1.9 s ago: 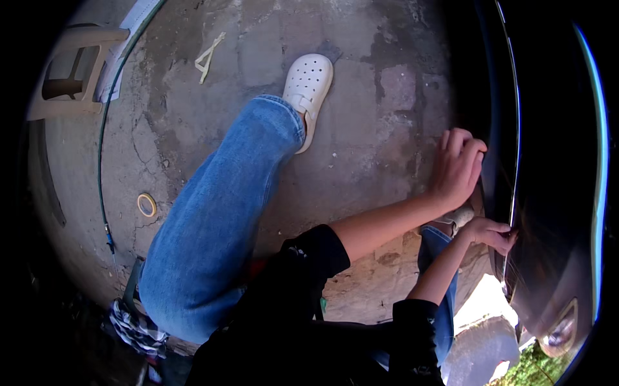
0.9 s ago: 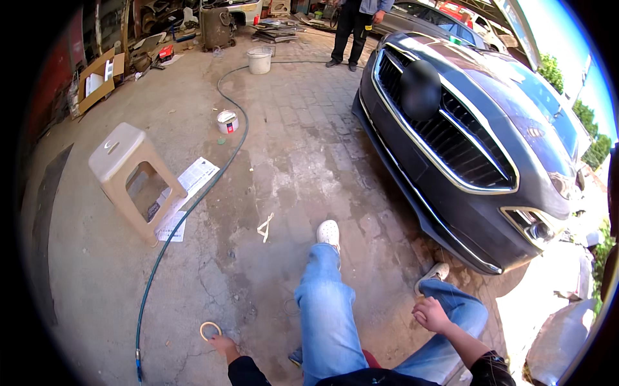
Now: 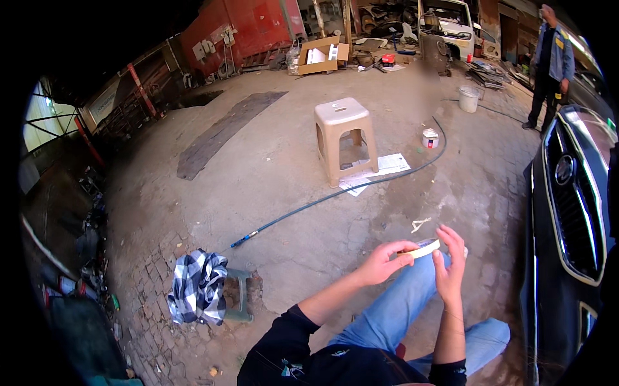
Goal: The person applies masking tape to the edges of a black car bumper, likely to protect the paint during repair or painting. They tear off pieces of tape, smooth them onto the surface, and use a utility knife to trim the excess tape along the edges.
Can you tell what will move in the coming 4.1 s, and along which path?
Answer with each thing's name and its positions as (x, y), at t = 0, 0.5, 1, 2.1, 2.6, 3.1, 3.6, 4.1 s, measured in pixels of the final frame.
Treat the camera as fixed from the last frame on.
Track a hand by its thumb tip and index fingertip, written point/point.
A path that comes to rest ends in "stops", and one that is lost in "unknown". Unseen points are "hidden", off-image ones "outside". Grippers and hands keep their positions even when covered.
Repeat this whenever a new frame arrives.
roll of masking tape: (422, 249) (526, 269) (536, 292) (481, 309) (480, 331) (490, 355) outside outside
left hand: (409, 256)/(416, 249) (469, 267)/(477, 251) (481, 281)/(493, 264) (459, 318)/(464, 312) (457, 335)/(472, 327) (478, 358)/(481, 356) (500, 382)/(500, 384) outside
right hand: (434, 249)/(442, 230) (511, 259)/(506, 244) (519, 285)/(519, 271) (477, 318)/(480, 318) (476, 335)/(479, 335) (491, 365)/(496, 366) outside outside

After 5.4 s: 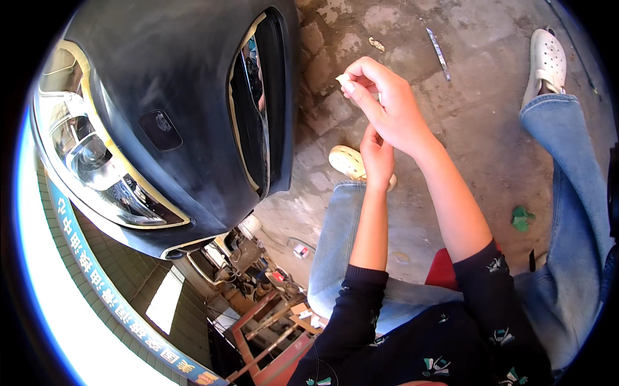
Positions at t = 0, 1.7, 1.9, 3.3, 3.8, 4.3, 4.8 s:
roll of masking tape: hidden (412, 263) (408, 236) (417, 273) (438, 256) (431, 146) (427, 142)
short strip of masking tape: hidden hidden hidden hidden hidden (441, 190) (430, 161)
left hand: (393, 127)/(387, 117) (397, 273)/(386, 261) (409, 273)/(402, 259) (392, 295)/(393, 287) (415, 264)/(416, 262) (429, 155)/(410, 138) (414, 133)/(412, 128)
right hand: (346, 86)/(351, 83) (375, 303)/(376, 299) (367, 325)/(367, 323) (390, 300)/(393, 295) (414, 272)/(413, 277) (433, 204)/(442, 190) (427, 177)/(428, 161)

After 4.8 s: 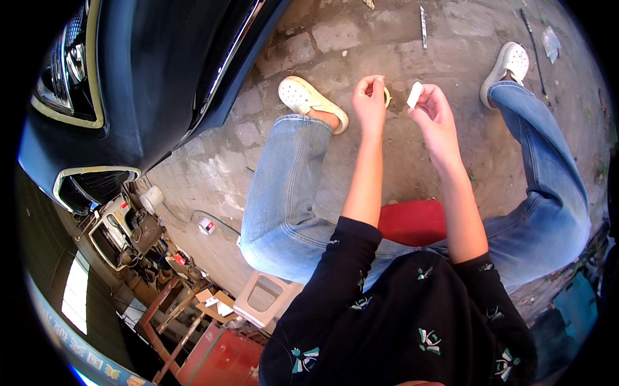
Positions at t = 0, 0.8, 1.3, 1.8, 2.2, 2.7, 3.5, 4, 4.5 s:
roll of masking tape: (385, 97) (368, 99) stops
short strip of masking tape: (415, 95) outside outside outside outside outside outside outside outside
left hand: (383, 80)/(380, 77) outside outside outside outside outside outside outside outside
right hand: (409, 110)/(413, 95) outside outside outside outside outside outside outside outside

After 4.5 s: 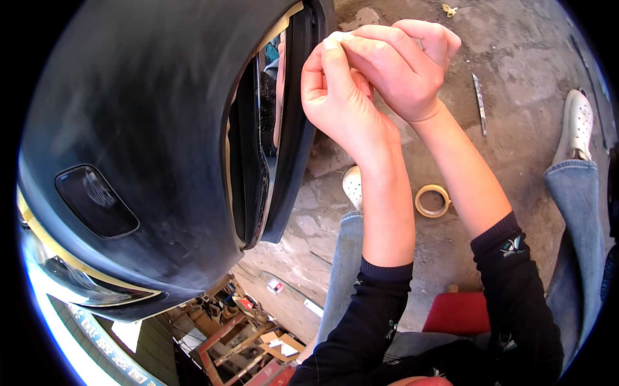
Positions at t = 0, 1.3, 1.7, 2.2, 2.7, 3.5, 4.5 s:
short strip of masking tape: (339, 37) (314, 4) (309, 7) (312, 5) (312, 5) (305, 6) (304, 6)
left hand: (324, 42)/(342, 48) (318, 88)/(341, 72) (321, 96)/(339, 83) (323, 95)/(341, 82) (325, 97)/(337, 91) (331, 98)/(336, 93) (332, 96)/(336, 91)
right hand: (347, 50)/(351, 47) (321, 12)/(334, 16) (317, 12)/(327, 16) (319, 9)/(331, 15) (315, 12)/(327, 20) (319, 14)/(318, 9) (311, 10)/(320, 15)

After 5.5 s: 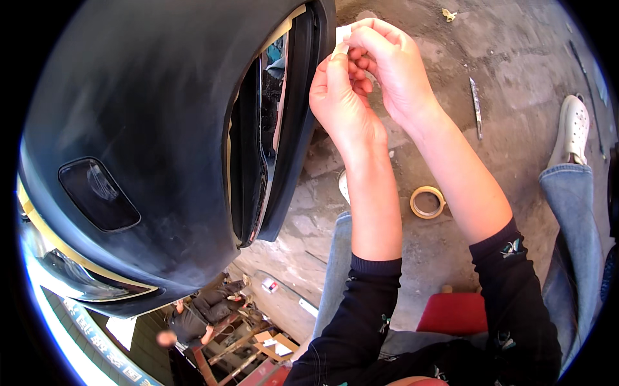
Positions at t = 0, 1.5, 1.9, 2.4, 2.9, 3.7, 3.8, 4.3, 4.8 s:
short strip of masking tape: (342, 41) (322, 26) (322, 19) (324, 20) (321, 19) (316, 18) (315, 18) (311, 18) (308, 16)
left hand: (339, 50)/(350, 55) (347, 50)/(328, 52) (346, 41)/(320, 40) (349, 33)/(325, 31) (349, 34)/(322, 28) (346, 48)/(325, 33) (348, 47)/(326, 33) (329, 41)/(308, 29) (322, 26)/(313, 13)
right hand: (351, 36)/(351, 40) (325, 7)/(334, 12) (324, 5)/(332, 9) (321, 1)/(330, 4) (320, 1)/(327, 4) (317, 6)/(319, 2) (318, 8)/(319, 3) (330, 28)/(316, 19) (326, 26)/(310, 21)

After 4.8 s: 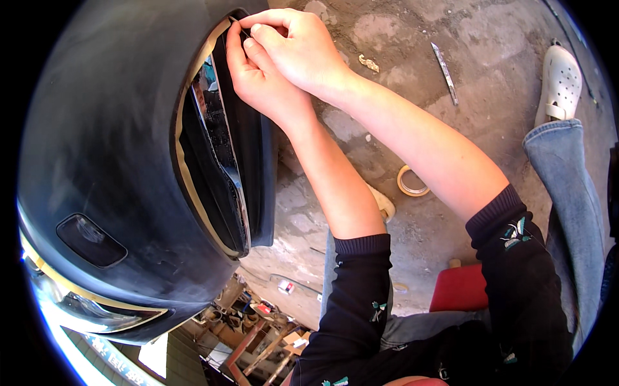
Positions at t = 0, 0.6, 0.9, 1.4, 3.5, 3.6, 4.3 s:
left hand: (253, 33)/(244, 22) (249, 66)/(238, 49) (249, 68)/(241, 50) (261, 68)/(252, 53) (283, 73)/(278, 59) (283, 72)/(278, 59) (293, 71)/(293, 61)
right hand: (259, 31)/(245, 30) (260, 36)/(265, 29) (262, 25)/(254, 15) (249, 70)/(239, 51) (248, 26)/(259, 24) (247, 26)/(259, 25) (245, 21)/(257, 16)

